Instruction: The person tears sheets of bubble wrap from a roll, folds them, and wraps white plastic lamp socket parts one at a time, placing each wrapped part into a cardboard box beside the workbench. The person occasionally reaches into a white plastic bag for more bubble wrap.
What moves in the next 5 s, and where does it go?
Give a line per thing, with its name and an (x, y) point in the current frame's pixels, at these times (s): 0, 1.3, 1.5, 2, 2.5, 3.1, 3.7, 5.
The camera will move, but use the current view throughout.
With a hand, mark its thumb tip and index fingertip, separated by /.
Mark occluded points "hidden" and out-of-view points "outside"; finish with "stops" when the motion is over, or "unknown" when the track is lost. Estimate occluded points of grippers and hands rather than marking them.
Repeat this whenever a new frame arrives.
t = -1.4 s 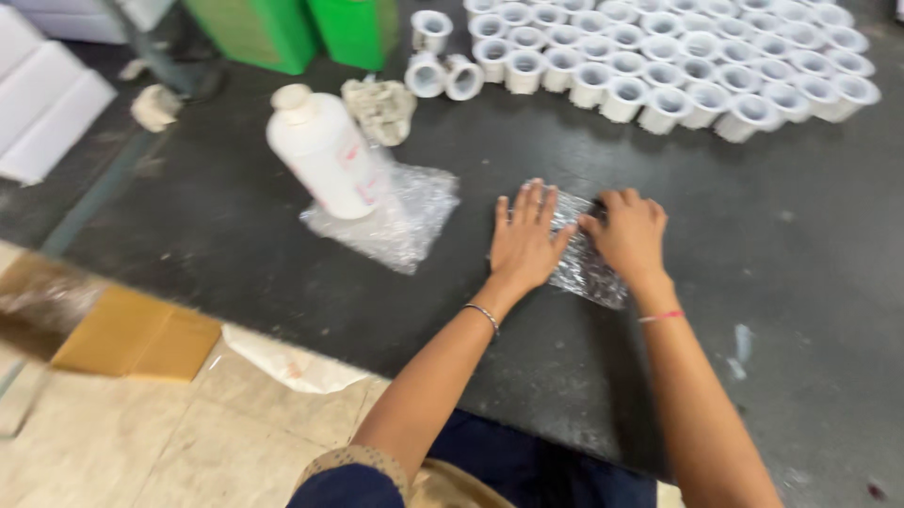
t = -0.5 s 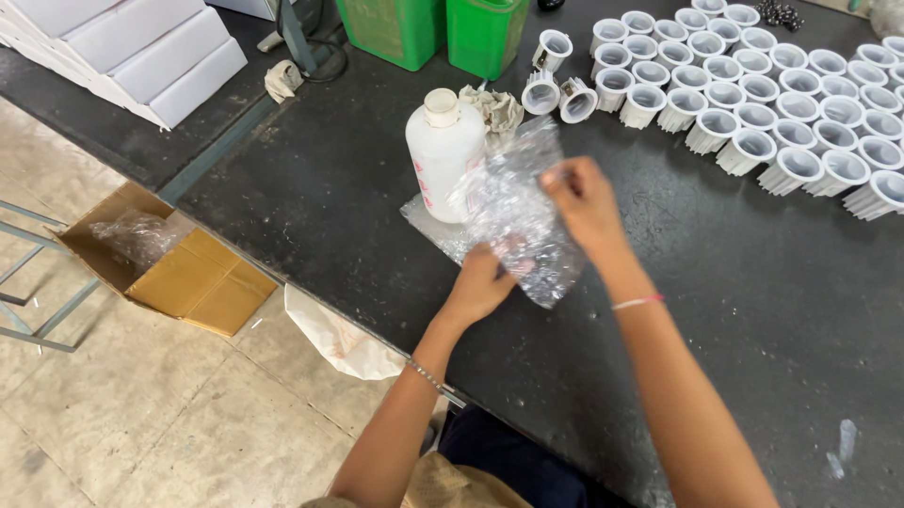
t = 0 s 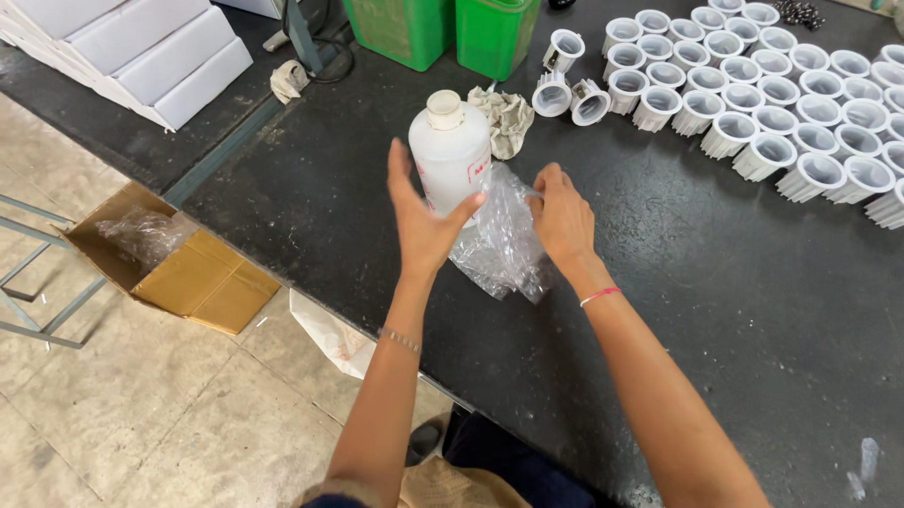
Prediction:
white plastic bottle: (451, 155) (442, 153) (439, 148) (433, 152) (420, 154) stops
white ribbed lamp socket: (589, 102) (589, 102) (589, 102) (589, 102) (564, 102) (580, 142) (755, 321) (787, 322)
white ribbed lamp socket: (551, 95) (551, 95) (551, 95) (551, 95) (528, 92) (564, 106) (809, 299) (841, 293)
white ribbed lamp socket: (564, 49) (564, 49) (564, 49) (564, 49) (564, 49) (564, 49) (564, 49) (717, 244)
clear plastic wrap pouch: (506, 233) (488, 232) (509, 229) stops
left hand: (482, 198)/(393, 143) (472, 197)/(406, 144) (471, 198)/(405, 143) (468, 176)/(420, 135) (562, 120)/(532, 102) (563, 122)/(560, 114) (755, 298)/(799, 275) (671, 295)/(682, 268)
right hand: (532, 198)/(545, 186) (504, 214)/(507, 190) (542, 223)/(549, 195) (768, 278)/(774, 266) (748, 285)/(746, 279) (740, 278)/(738, 273) (887, 326)/(893, 318) (873, 309)/(875, 303)

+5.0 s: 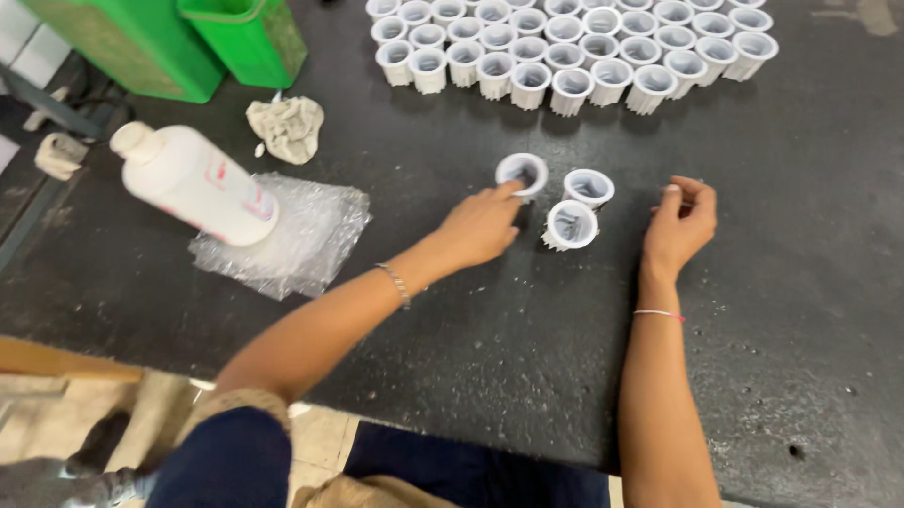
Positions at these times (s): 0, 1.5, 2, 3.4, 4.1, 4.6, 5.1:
white plastic bottle: (198, 185) (219, 176) (185, 189) (203, 181) stops
white ribbed lamp socket: (571, 226) (571, 226) (571, 226) (571, 226) (571, 226) (571, 226) (541, 233)
white ribbed lamp socket: (521, 176) (549, 181) stops
clear plastic wrap pouch: (294, 233) (294, 233) (281, 217) (499, 192) (499, 196) (453, 208) (442, 215)
left hand: (514, 234)/(516, 207) (279, 193)/(180, 191) (248, 193)/(180, 204) (465, 172)/(461, 172) (533, 269)/(521, 237) (511, 247)/(489, 239) (498, 224)/(497, 210)
right hand: (675, 186)/(675, 180) (486, 241)/(471, 230) (313, 264)/(307, 238) (583, 192)/(572, 192) (567, 211)/(570, 210) (634, 194)/(641, 195) (579, 215)/(556, 224)

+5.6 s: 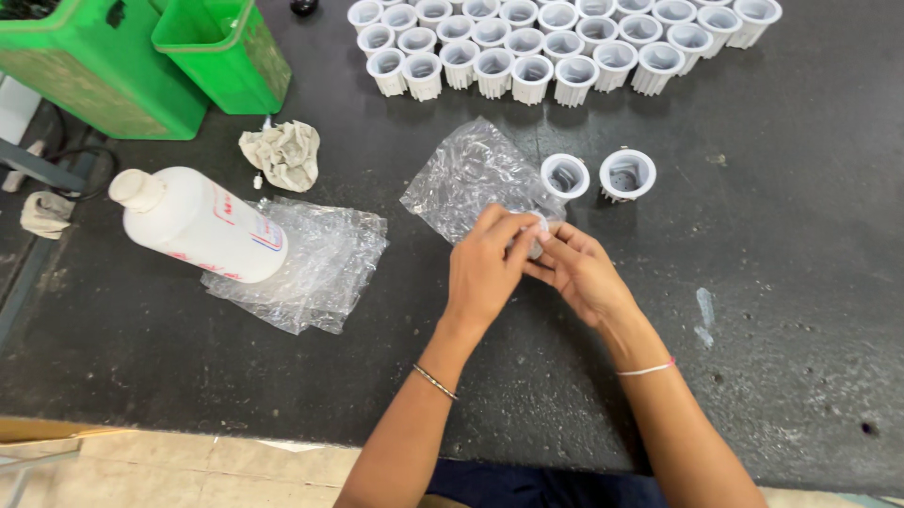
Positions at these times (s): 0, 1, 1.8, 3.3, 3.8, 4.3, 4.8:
white plastic bottle: (202, 226) (202, 226) (202, 226) (202, 226) (202, 226) (222, 199) (143, 246)
white ribbed lamp socket: (534, 236) (506, 232) (492, 211) (511, 221) hidden hidden hidden
clear plastic wrap pouch: (477, 183) (527, 234) (510, 203) (502, 206) hidden hidden hidden
left hand: (534, 229)/(533, 220) (481, 207)/(498, 202) (514, 222)/(491, 191) (510, 215)/(529, 194) (388, 176)/(322, 172) (284, 204)/(174, 203) (212, 224)/(125, 265)
right hand: (544, 232)/(530, 232) (524, 258)/(515, 220) (518, 249)/(582, 173) (535, 249)/(531, 230) unknown

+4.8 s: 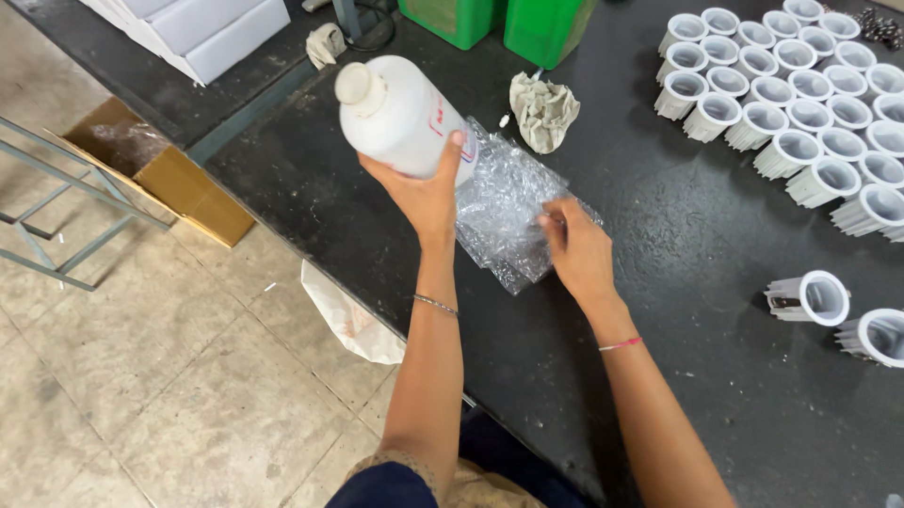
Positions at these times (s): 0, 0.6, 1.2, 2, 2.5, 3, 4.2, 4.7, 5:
white plastic bottle: (404, 121) (396, 128) (477, 133) hidden hidden hidden (479, 140) stops
white ribbed lamp socket: (876, 337) (876, 337) (876, 337) (876, 337) (876, 337) (874, 337) (708, 307) stops
clear plastic wrap pouch: (517, 209) (528, 204) (675, 217) (685, 255) hidden hidden (723, 289) (723, 318) (728, 332)
left hand: (460, 137)/(370, 125) (452, 140)/(361, 139) (494, 149)/(416, 113) (673, 291)/(700, 257) unknown
right hand: (537, 217)/(546, 199) (590, 195)/(584, 195) (753, 252)/(739, 256) (668, 285)/(667, 283) (702, 290)/(744, 280) (770, 333)/(807, 315) (712, 335)/(707, 323) (695, 337)/(703, 317) (679, 343)/(698, 324)

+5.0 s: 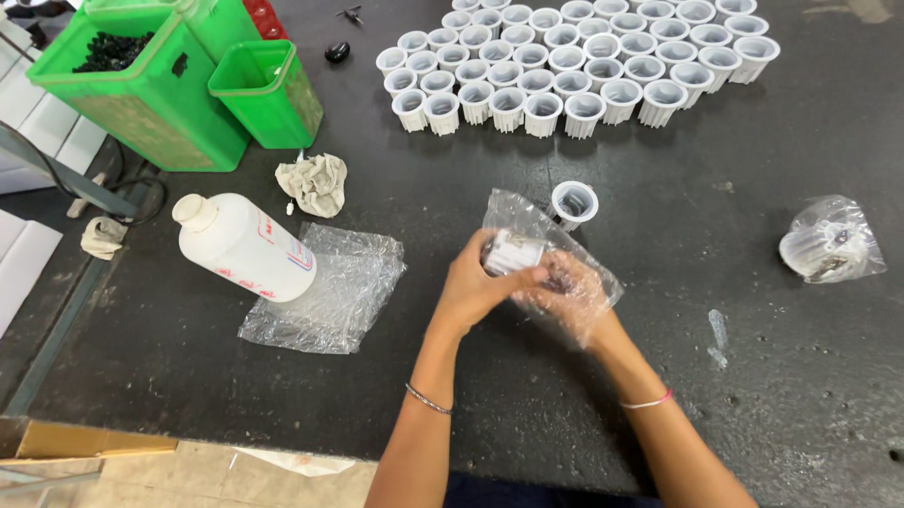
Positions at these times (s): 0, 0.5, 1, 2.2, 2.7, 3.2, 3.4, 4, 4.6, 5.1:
white plastic bottle: (247, 248) (247, 248) (247, 248) (247, 248) (247, 248) (247, 248) (250, 234) (181, 276) (243, 246) (252, 249)
white ribbed lamp socket: (514, 255) (443, 231) (535, 257) (722, 226) (759, 240) stops
clear plastic wrap pouch: (545, 264) (466, 221) (544, 247) (722, 216) (761, 235) stops
clear plastic wrap pouch: (336, 285) (336, 285) (336, 285) (336, 285) (336, 285) (336, 285) (336, 285) (368, 226) (476, 204) (513, 285)
left hand: (535, 269)/(516, 238) (467, 227)/(449, 212) (558, 272)/(537, 238) (509, 238)/(516, 217) (499, 217)/(479, 197) (293, 239)/(192, 256) (312, 243)/(220, 245) (251, 262)/(177, 293) (317, 251)/(254, 254) (519, 209)/(528, 210)
right hand: (525, 294)/(530, 269) (534, 288)/(589, 198) (576, 242)/(582, 227) (736, 236)/(734, 231) (779, 257)/(799, 243) (498, 269)/(498, 253) (368, 347)/(353, 293) (418, 236)/(406, 237) (527, 203)/(522, 199) (557, 244)/(568, 248)

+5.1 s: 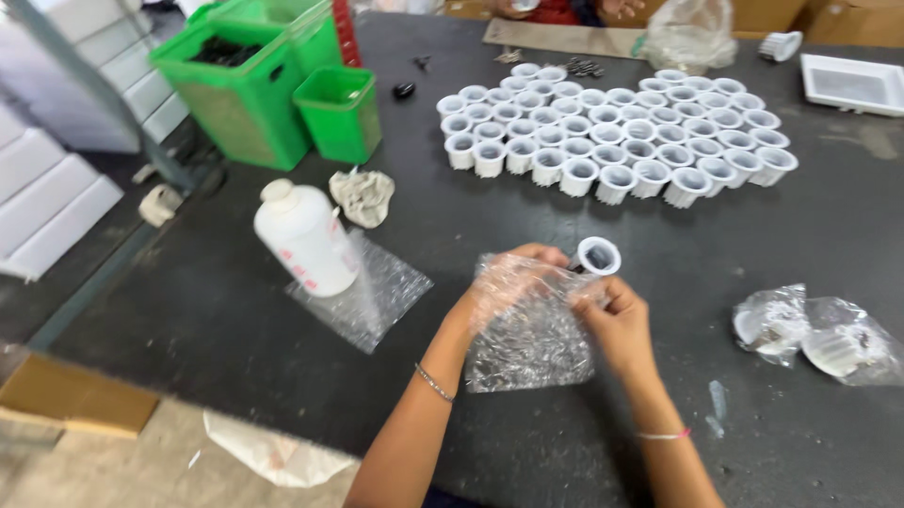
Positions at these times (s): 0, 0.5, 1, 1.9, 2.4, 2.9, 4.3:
white ribbed lamp socket: (596, 257) (596, 257) (596, 257) (604, 284) (560, 314) (554, 305) (549, 294)
clear plastic wrap pouch: (530, 325) (530, 299) (516, 288) (497, 269) (502, 286) (501, 281) (564, 296)
left hand: (550, 256)/(555, 259) (500, 264)/(493, 262) (584, 337)/(553, 292) (530, 291)/(512, 291) (542, 288)/(540, 284) (543, 291)/(538, 284) (521, 249)/(512, 240)
right hand: (576, 296)/(586, 301) (568, 297)/(584, 323) (563, 297)/(565, 313) (611, 289)/(613, 288) (586, 298)/(566, 305) (569, 308)/(561, 307) (579, 309)/(568, 284)

